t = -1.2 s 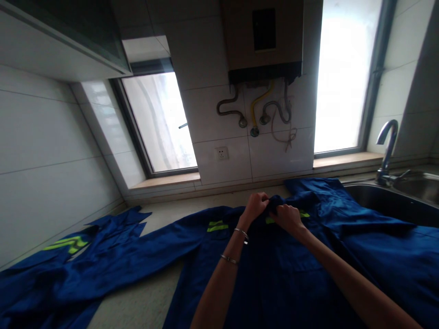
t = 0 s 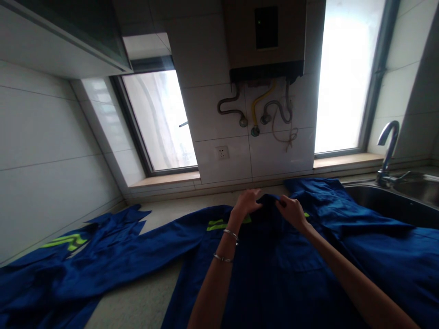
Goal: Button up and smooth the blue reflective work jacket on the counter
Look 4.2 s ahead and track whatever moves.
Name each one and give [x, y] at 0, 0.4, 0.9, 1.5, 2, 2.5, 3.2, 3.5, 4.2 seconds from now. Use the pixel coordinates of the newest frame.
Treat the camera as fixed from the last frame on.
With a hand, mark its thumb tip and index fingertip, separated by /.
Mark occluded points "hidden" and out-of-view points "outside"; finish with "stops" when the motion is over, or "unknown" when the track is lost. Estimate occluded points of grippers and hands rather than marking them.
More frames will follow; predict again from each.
blue reflective work jacket: [263, 262] [263, 262] [263, 261] [263, 260] [263, 259] [262, 260] [258, 256] [257, 245] [258, 248]
left hand: [262, 206]/[261, 191] [244, 210]/[244, 199] [245, 198]/[243, 197] [244, 189]/[245, 187] [237, 186]/[237, 184] [242, 200]/[242, 197] [241, 205]/[241, 199] unknown
right hand: [277, 202]/[282, 207] [283, 195]/[288, 203] [274, 206]/[280, 212] [251, 225]/[245, 217] [251, 227]/[251, 224] [249, 232]/[252, 231] [269, 190]/[269, 190] [260, 175]/[262, 174] [260, 193]/[259, 193]

